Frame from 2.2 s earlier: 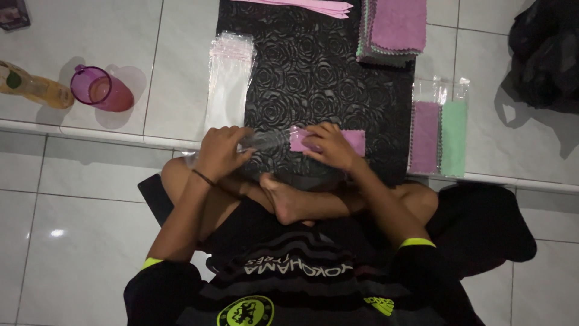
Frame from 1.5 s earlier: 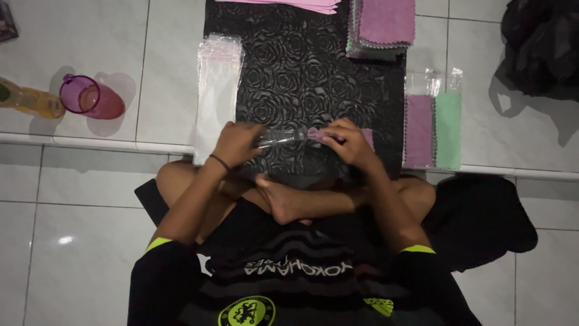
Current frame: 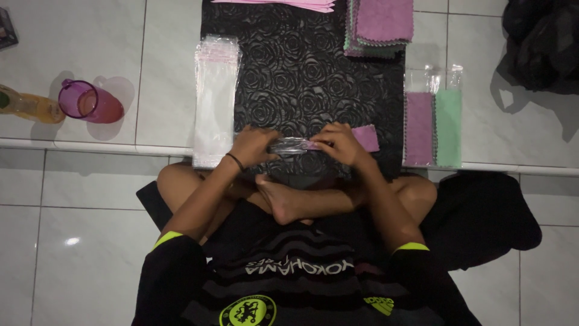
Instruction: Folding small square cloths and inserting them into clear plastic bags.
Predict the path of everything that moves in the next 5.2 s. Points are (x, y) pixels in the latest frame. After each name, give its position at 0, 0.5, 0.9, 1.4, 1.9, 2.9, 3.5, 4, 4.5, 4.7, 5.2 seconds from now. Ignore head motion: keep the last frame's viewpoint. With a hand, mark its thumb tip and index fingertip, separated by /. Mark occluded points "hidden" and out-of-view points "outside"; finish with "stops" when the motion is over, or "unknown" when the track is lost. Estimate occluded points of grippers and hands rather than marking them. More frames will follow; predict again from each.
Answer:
pink cloth with zigzag edges: (342, 141) (340, 142) (338, 143) (339, 143) (337, 143) (330, 146) (323, 150) (319, 155) (320, 150) (327, 146) (325, 160)
clear plastic bag: (275, 145) (275, 146) (277, 146) (277, 145) (279, 145) (285, 146) (292, 156) (297, 158) (307, 154) (316, 151) (321, 163)
left hand: (275, 159)/(277, 141) (278, 161)/(280, 143) (284, 166)/(285, 141) (284, 146)/(284, 143) (286, 144)/(287, 143) (294, 147)/(293, 139) (291, 155)/(291, 149) (293, 163)/(294, 153) (294, 159)/(298, 150) (303, 168)/(303, 148) (315, 179)/(316, 157)
right hand: (315, 146)/(311, 143) (314, 143)/(312, 141) (314, 143)/(312, 141) (314, 143)/(313, 141) (312, 143)/(312, 142) (322, 145)/(322, 136) (321, 153)/(322, 140) (333, 156)/(330, 149) (348, 153)/(346, 131) (351, 147)/(362, 119) (346, 152)/(349, 141)

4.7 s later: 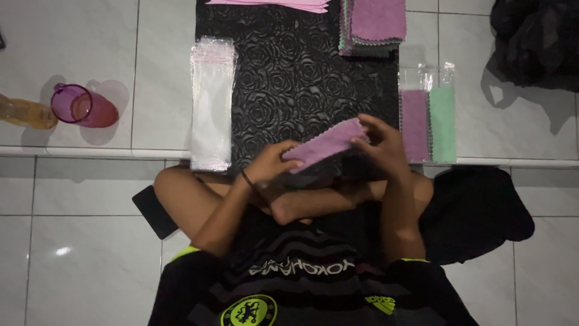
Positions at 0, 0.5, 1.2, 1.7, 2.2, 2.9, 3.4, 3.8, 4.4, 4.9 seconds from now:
pink cloth with zigzag edges: (325, 145) (323, 159) (312, 164) (309, 169) (318, 174) (353, 168) (399, 129) (424, 119) (425, 119) (427, 114)
clear plastic bag: (314, 150) (320, 162) (312, 164) (311, 165) (318, 173) (361, 156) (399, 118) (422, 111) (423, 110) (426, 105)
left hand: (301, 167)/(302, 148) (313, 178)/(314, 157) (312, 173)/(312, 153) (313, 176)/(313, 152) (314, 191)/(315, 160) (337, 184)/(338, 183) (390, 144)/(386, 141) (407, 131)/(400, 130) (406, 128)/(401, 111) (403, 124)/(385, 102)
right hand: (349, 145)/(359, 117) (344, 151)/(347, 140) (332, 156)/(330, 149) (326, 163)/(321, 155) (333, 184)/(333, 172) (390, 159)/(421, 141) (383, 166)/(393, 159) (427, 156)/(438, 147) (422, 156)/(421, 152) (421, 157)/(423, 153)

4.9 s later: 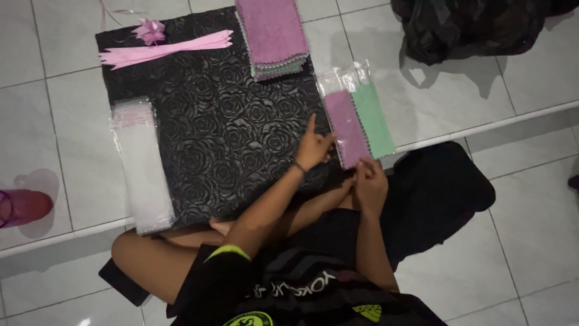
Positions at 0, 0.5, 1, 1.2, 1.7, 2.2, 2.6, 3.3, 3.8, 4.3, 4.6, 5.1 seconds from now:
pink cloth with grey underside: (275, 26) (275, 26) (275, 26) (275, 26) (275, 26) (271, 18) (248, 36) (236, 150) (243, 156) (243, 153) (243, 153) (247, 164)
left hand: (333, 137)/(314, 120) (232, 165)/(224, 155) (230, 158)/(225, 152) (227, 158)/(224, 154) (225, 157)/(223, 154) (224, 156)/(222, 154) (222, 157)/(221, 154) (201, 163)/(204, 152) (245, 186)/(236, 174) (244, 182)/(235, 169) (232, 173)/(233, 169) (227, 168)/(223, 178)
right hand: (358, 165)/(360, 160) (294, 123)/(294, 111) (270, 75)/(268, 54) (270, 74)/(269, 52) (265, 74)/(265, 48) (270, 57)/(272, 38) (272, 34)/(265, 37) (272, 120)/(267, 111) (255, 177)/(253, 168) (251, 167)/(253, 163) (256, 173)/(256, 156) (288, 169)/(285, 164)

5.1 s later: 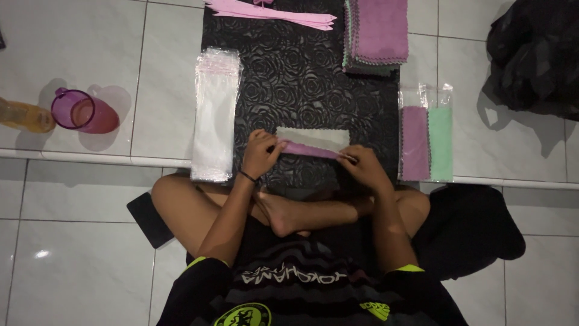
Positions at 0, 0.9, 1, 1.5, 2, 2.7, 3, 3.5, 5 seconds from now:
left hand: (286, 142)/(278, 150) (283, 141)/(285, 138) (283, 140)/(285, 138) (287, 142)/(286, 131) (287, 141)/(285, 130) (339, 161)/(343, 147) (339, 167)/(338, 143) (323, 160)/(312, 132) (244, 105)/(244, 105)
right hand: (341, 161)/(339, 156) (341, 142)/(345, 140) (341, 141)/(346, 140) (341, 135)/(349, 129) (286, 164)/(294, 140) (343, 150)/(341, 141) stops

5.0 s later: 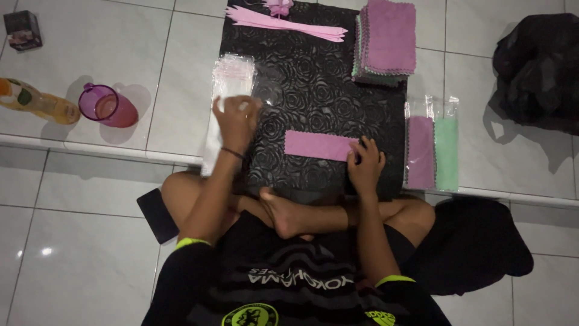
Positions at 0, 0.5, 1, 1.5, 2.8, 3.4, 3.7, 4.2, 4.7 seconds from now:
clear plastic bag: (252, 101) (310, 179) (312, 182) (312, 179) (333, 180) (328, 177) (325, 177) (303, 182) (302, 183)
left hand: (256, 106)/(256, 106) (327, 180)/(328, 175) (313, 181)/(309, 171) (306, 177)/(305, 172) (293, 179)/(293, 176) (285, 175)/(282, 171) (275, 164)/(263, 151) (336, 187)/(330, 157) (315, 190)/(312, 167)
right hand: (350, 152)/(351, 144) (332, 173)/(332, 167) (323, 176)/(322, 179) (331, 181)/(344, 167) (375, 173)/(372, 176) (380, 171)/(376, 175) (371, 172)/(369, 176) (326, 182)/(327, 179) (326, 189)/(347, 166)

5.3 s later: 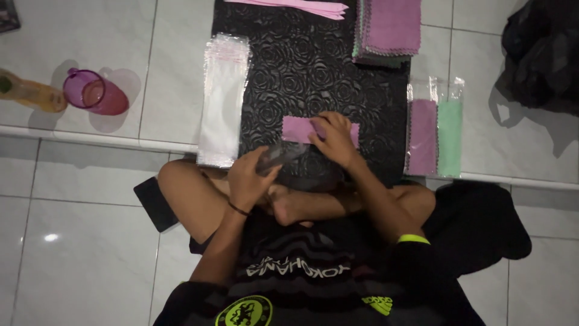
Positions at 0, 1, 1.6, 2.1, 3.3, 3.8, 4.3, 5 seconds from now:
pink cloth with grey underside: (320, 132) (319, 134) (330, 138) (346, 146) (340, 152) (330, 156) (325, 160) (320, 164)
clear plastic bag: (264, 166) (250, 160) (255, 156) (270, 163) (277, 168) (285, 168) (291, 168) (299, 168)
left hand: (280, 170)/(268, 149) (265, 163)/(250, 146) (268, 164)/(256, 145) (281, 171)/(276, 151) (289, 175)/(289, 155) (296, 175)/(289, 156) (296, 172)/(291, 160) (288, 170)/(290, 165)
right hand: (310, 136)/(311, 121) (298, 148)/(296, 135) (317, 137)/(315, 126) (325, 146)/(322, 145) (313, 162)/(311, 158) (319, 165)/(321, 141) (326, 159)/(323, 153) (342, 165)/(340, 157)

